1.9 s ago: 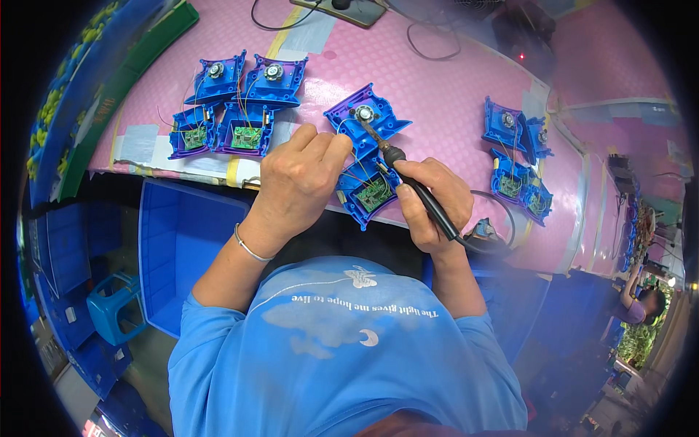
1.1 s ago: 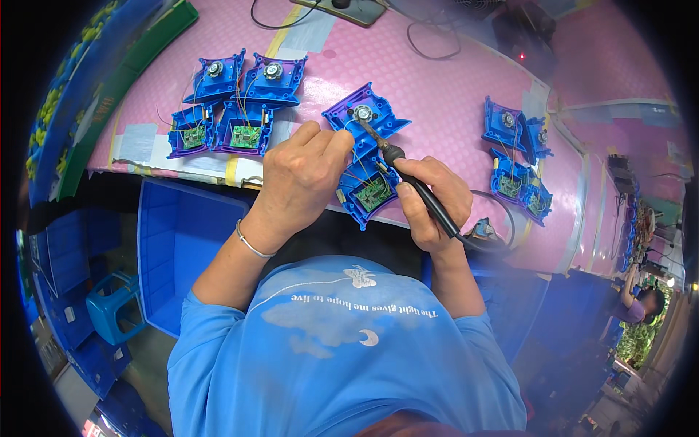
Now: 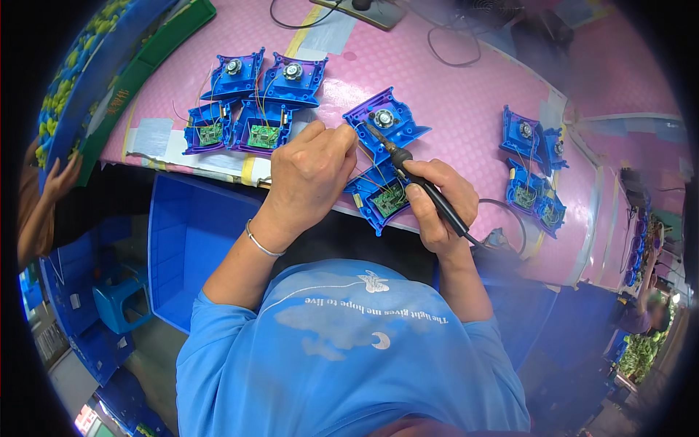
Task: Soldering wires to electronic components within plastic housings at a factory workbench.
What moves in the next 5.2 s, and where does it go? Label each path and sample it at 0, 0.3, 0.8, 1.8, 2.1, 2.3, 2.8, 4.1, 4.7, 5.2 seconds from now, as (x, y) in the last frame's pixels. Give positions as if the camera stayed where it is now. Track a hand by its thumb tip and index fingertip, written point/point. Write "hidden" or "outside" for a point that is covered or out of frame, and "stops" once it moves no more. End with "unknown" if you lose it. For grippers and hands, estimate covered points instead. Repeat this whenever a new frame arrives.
black soldering iron: (421, 184) (420, 183) (420, 183) (422, 183) (422, 184) (424, 183) (422, 183) (438, 189) (435, 184) (435, 183)
left hand: (344, 151)/(347, 149) (349, 145)/(348, 139) (332, 149)/(339, 137) (349, 149)/(356, 140) (349, 150)/(356, 140) (349, 149)/(356, 140) (349, 149)/(356, 139) (355, 161)/(370, 148) (366, 155)/(379, 141) (367, 155)/(379, 138)
right hand: (413, 189)/(411, 164) (413, 189)/(411, 164) (413, 187)/(411, 163) (411, 183)/(412, 163) (412, 185)/(414, 165) (414, 185)/(416, 165) (412, 184)/(414, 164) (432, 196)/(435, 173) (426, 190)/(430, 167) (425, 188)/(429, 167)

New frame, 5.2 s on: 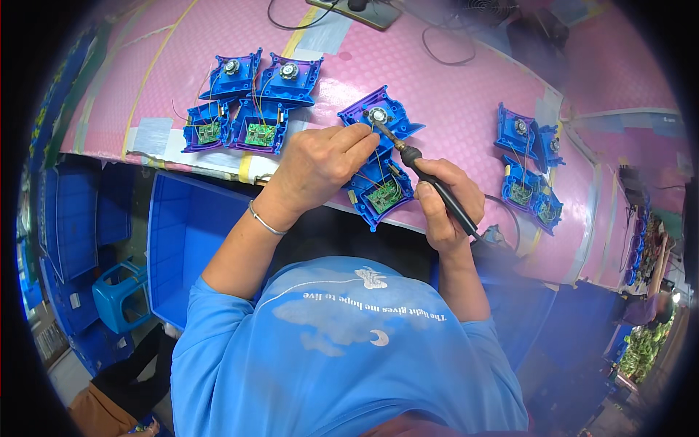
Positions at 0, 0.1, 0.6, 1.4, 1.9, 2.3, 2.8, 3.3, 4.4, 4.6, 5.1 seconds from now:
black soldering iron: (428, 179) (428, 179) (426, 181) (434, 186) (438, 187) (462, 196) (491, 213) (484, 215) (525, 186) (509, 166) (469, 151)
blue housing half with speaker: (379, 119) (379, 119) (379, 119) (379, 119) (379, 119) (379, 119) (388, 119) (314, 81) hidden hidden hidden
blue housing half with circuit board: (380, 194) (380, 194) (380, 194) (380, 194) (380, 194) (380, 194) (395, 181) (298, 133) hidden hidden hidden
blue housing half with speaker: (517, 130) (517, 130) (517, 130) (517, 130) (517, 130) (517, 130) (517, 130) (517, 130) (493, 111) (469, 89) hidden
blue housing half with circuit board: (520, 189) (520, 189) (520, 189) (520, 189) (520, 189) (520, 189) (520, 189) (520, 189) (518, 186) (507, 171) (467, 165)
left hand: (362, 152)/(373, 136) (361, 152)/(373, 136) (359, 153)/(371, 137) (357, 155)/(372, 138) (359, 150)/(373, 135) (331, 202)/(337, 189) (359, 162)/(380, 153) (268, 111)/(285, 108) (464, 101)/(483, 96) (437, 87)/(451, 79) (405, 130)/(401, 120)
right hand: (419, 184)/(422, 163) (420, 185)/(421, 164) (417, 187)/(418, 168) (427, 195)/(426, 169) (434, 197)/(432, 170) (462, 214)/(464, 185) (494, 234)/(500, 214) (485, 231)/(489, 211) (500, 190)/(531, 181) (479, 178)/(513, 167) (422, 187)/(444, 174)

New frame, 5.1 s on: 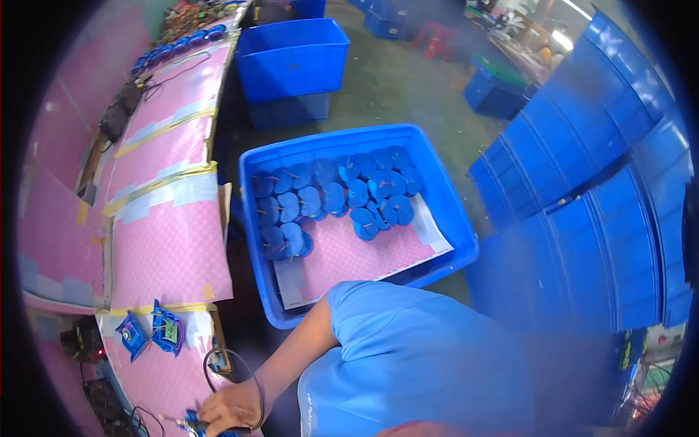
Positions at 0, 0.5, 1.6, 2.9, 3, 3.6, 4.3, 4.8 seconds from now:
black soldering iron: (191, 426) hidden (195, 421) (238, 436) (238, 436) outside stops
blue housing half with circuit board: (199, 424) hidden outside stops
left hand: (213, 431)/(210, 430) outside outside outside outside outside outside outside
right hand: (233, 436)/(216, 435) outside outside (246, 435)/outside (246, 435)/outside outside outside outside

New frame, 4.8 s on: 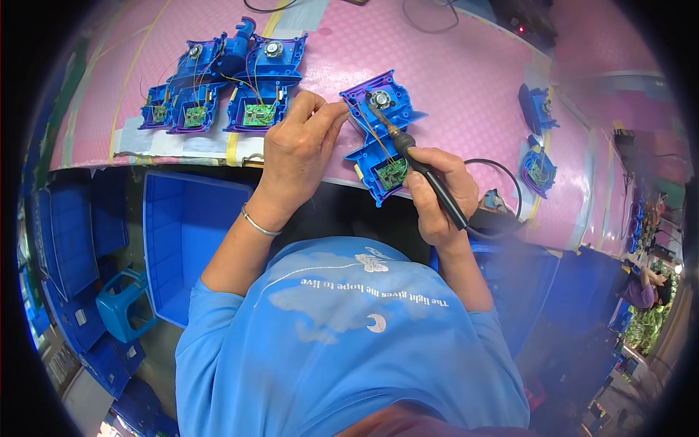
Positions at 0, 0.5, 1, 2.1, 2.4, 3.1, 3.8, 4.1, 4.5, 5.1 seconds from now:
left hand: (345, 118)/(343, 109) (349, 117)/(348, 107) (352, 115)/(351, 105) (344, 122)/(351, 111) (349, 122)/(349, 116) (352, 126)/(355, 114) (349, 126)/(349, 121) (347, 128)/(348, 121) (348, 129)/(347, 122) (347, 132)/(365, 119)

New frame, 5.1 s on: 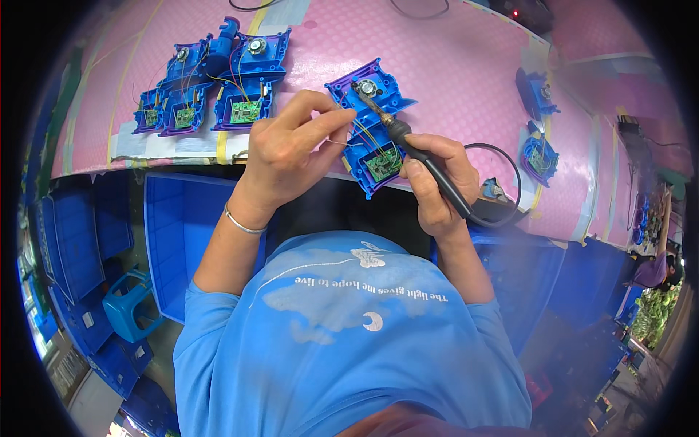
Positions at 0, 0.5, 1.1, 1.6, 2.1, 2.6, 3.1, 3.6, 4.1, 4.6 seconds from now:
black soldering iron: (417, 154) (419, 155) (418, 153) (426, 155) (432, 156) (442, 162) (422, 158) (421, 155) (436, 157) (436, 156)
left hand: (333, 124)/(349, 109) (343, 126)/(359, 111) (344, 125)/(360, 111) (346, 124)/(358, 111) (346, 126)/(356, 113) (343, 126)/(356, 110) (345, 124)/(359, 109) stops
right hand: (413, 163)/(412, 136) (412, 166)/(414, 143) (411, 164)/(413, 141) (424, 165)/(424, 138) (430, 167)/(431, 140) (440, 175)/(442, 148) (420, 166)/(418, 140) (416, 164)/(417, 141) (435, 169)/(435, 142) (435, 170)/(436, 141)

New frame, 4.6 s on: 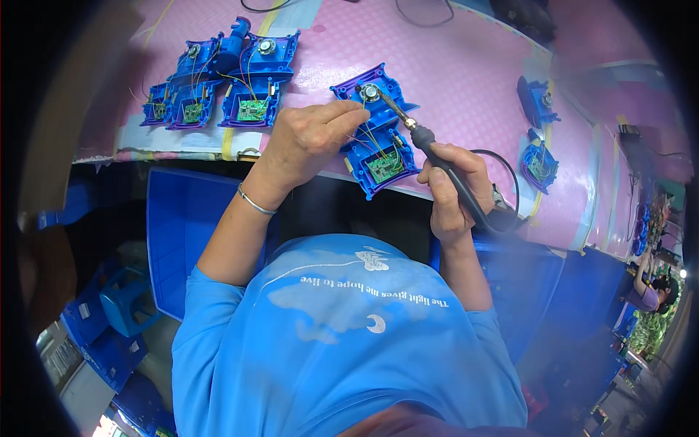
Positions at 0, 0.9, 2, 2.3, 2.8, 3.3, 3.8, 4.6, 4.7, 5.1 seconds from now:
black soldering iron: (437, 160) (465, 149) (530, 167) (557, 190) (543, 172) (529, 154) (453, 156) (451, 133) (450, 130) (449, 109)
blue housing half with speaker: (372, 96) (393, 95) (318, 59) (290, 50) stops
blue housing half with circuit board: (381, 164) (390, 156) (317, 115) (280, 101) stops
blue housing half with speaker: (537, 103) (537, 103) (537, 103) (537, 103) (540, 104) (444, 72) (385, 80) (398, 88) stops
blue housing half with circuit board: (538, 165) (538, 165) (538, 165) (539, 164) (539, 165) (481, 154) (402, 170) (395, 165) (395, 165) hidden
left hand: (352, 126)/(364, 113) (355, 137)/(376, 128) (313, 114)/(333, 107) (463, 142)/(483, 138) (527, 112)/(534, 106) (441, 98)/(436, 95) (364, 116)/(363, 97) (386, 146)/(392, 78) (392, 169)/(391, 77) (416, 159)/(413, 78)
right hand: (435, 174)/(437, 145) (472, 178)/(477, 154) (521, 186)/(529, 169) (548, 184)/(553, 173) (546, 179)/(566, 162) (504, 171)/(519, 145) (425, 172)/(431, 154) (421, 149)/(434, 128) (413, 148)/(432, 125) (411, 145)/(426, 122)

